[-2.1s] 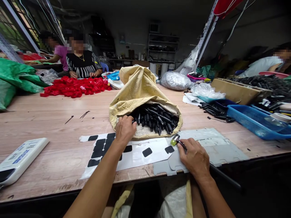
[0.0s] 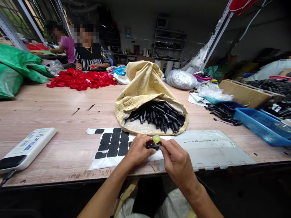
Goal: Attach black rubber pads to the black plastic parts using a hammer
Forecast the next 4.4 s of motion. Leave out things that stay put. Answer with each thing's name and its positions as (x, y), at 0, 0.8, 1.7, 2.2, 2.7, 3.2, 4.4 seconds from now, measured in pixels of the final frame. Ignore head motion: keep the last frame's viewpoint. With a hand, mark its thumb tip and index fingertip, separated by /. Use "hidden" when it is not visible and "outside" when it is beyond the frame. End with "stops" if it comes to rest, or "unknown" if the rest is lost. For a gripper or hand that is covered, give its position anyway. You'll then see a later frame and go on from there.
hammer with yellow-green tip and black handle: (160, 142) (182, 144) (196, 157) (196, 157) (196, 157) (196, 157) (185, 147)
left hand: (154, 150)/(154, 147) (154, 145)/(155, 145) (153, 145)/(156, 145) (154, 143)/(157, 146) (155, 146)/(158, 145) (152, 149)/(157, 145) (162, 215)/(165, 211)
right hand: (164, 147)/(157, 139) (183, 145)/(179, 140) (161, 145)/(160, 149) (159, 147)/(158, 146) (165, 149)/(164, 143) (156, 151)/(159, 149) (182, 144)/(182, 144)

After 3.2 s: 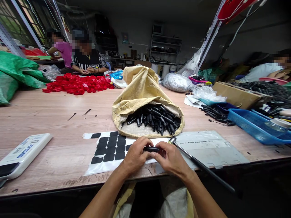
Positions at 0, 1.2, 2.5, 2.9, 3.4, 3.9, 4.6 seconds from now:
hammer with yellow-green tip and black handle: (193, 158) (181, 148) (184, 151) (177, 145) (157, 148) (165, 150) (193, 159)
left hand: (149, 152)/(153, 148) outside/(163, 215) (151, 151)/(151, 148) (150, 152)/(151, 149) (152, 151)/(151, 150) (151, 150)/(152, 148) (151, 146)/(152, 150)
right hand: (153, 153)/(155, 152) (178, 146)/(178, 146) (184, 152)/(185, 151) (180, 150)/(178, 147) (167, 159)/(159, 148) (172, 157)/(165, 147) (158, 151)/(158, 149)

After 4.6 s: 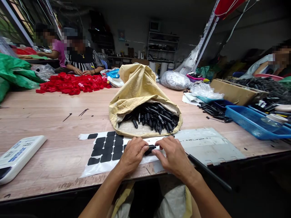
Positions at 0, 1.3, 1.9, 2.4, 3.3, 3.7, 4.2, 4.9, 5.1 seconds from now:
hammer with yellow-green tip and black handle: (191, 157) (191, 157) (179, 147) (178, 147) (178, 147) (179, 144) (159, 145) (164, 147) (176, 145)
black plastic part: (150, 148) (147, 149) (158, 172) hidden hidden hidden hidden hidden hidden
black plastic part: hidden hidden hidden hidden (149, 139) (149, 149) (149, 149) (149, 148) (149, 146)
left hand: (148, 146)/(149, 149) (148, 151)/(148, 149) (155, 176)/(157, 173) outside/(159, 210) (152, 142)/(149, 140) (150, 153)/(150, 149) (150, 153)/(151, 148) (150, 153)/(151, 148) (151, 147)/(151, 148)
right hand: (155, 150)/(156, 148) (152, 149)/(155, 154) (176, 147)/(178, 145) (175, 146)/(178, 145) (176, 146)/(177, 145) (180, 145)/(178, 141) (163, 151)/(157, 142) (168, 151)/(163, 143) (177, 147)/(173, 141)

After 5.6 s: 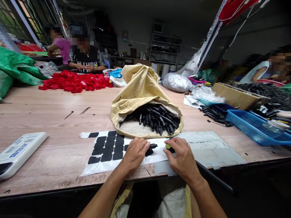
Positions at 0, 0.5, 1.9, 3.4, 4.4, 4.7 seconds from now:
hammer with yellow-green tip and black handle: (173, 148) (176, 148) (176, 148) (163, 146) (192, 158) (192, 158)
black plastic part: hidden hidden (155, 114) (149, 149) (153, 150) (153, 151)
left hand: (150, 143)/(148, 152) (154, 150)/(151, 156) (156, 117)/(157, 114) (150, 153)/(151, 149) (151, 151)/(154, 150) (150, 152)/(153, 152)
right hand: (168, 148)/(166, 143) (172, 147)/(172, 141) (172, 147)/(172, 141) (169, 155)/(163, 145) (155, 155)/(156, 151) (153, 156)/(155, 156)

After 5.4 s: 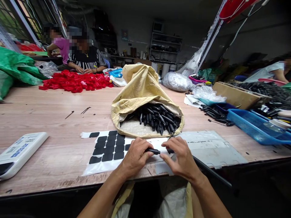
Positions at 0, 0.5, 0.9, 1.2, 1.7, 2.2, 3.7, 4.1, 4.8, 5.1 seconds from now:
hammer with yellow-green tip and black handle: (196, 160) (178, 148) (179, 148) (179, 147) (179, 147) (179, 147) (164, 144) (174, 147) (189, 155) (189, 155)
black plastic part: (152, 151) (150, 152) (163, 213) hidden hidden hidden hidden hidden hidden hidden
black plastic part: hidden hidden hidden hidden (141, 116) (146, 128) (150, 147) (152, 146) (153, 149) (153, 150)
left hand: (152, 153)/(154, 152) (147, 155)/(151, 152) (157, 214)/(157, 212) (147, 214)/(150, 211) (141, 117)/(141, 117) (147, 133)/(147, 130) (151, 149)/(152, 146) (150, 142)/(149, 150) (152, 146)/(150, 153) (152, 145)/(147, 157)
right hand: (162, 154)/(163, 148) (176, 148)/(176, 145) (177, 147)/(176, 145) (177, 148)/(176, 145) (176, 147)/(176, 145) (177, 147)/(176, 145) (167, 148)/(163, 142) (171, 148)/(168, 141) (154, 150)/(156, 152) (154, 152)/(157, 154)

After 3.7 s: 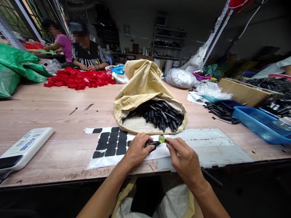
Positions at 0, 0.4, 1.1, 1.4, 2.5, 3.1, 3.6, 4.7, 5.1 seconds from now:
hammer with yellow-green tip and black handle: (166, 141) (176, 144) (191, 152) (191, 152) (177, 145) (177, 144) (177, 144) (169, 141) (163, 141)
black plastic part: hidden hidden hidden hidden hidden hidden (138, 118) (155, 143) (154, 142)
left hand: (153, 146)/(154, 143) (152, 139)/(150, 147) (154, 143)/(152, 150) (154, 142)/(149, 153) (147, 203)/(150, 203) (139, 114)/(137, 114) (140, 120)/(135, 121) (153, 147)/(156, 143) (153, 147)/(156, 143)
right hand: (169, 145)/(165, 139) (173, 145)/(170, 138) (156, 147)/(158, 148) (156, 149)/(158, 150) (172, 145)/(174, 141) (172, 144)/(174, 141) (173, 145)/(174, 141) (173, 146)/(168, 139) (169, 145)/(164, 139)

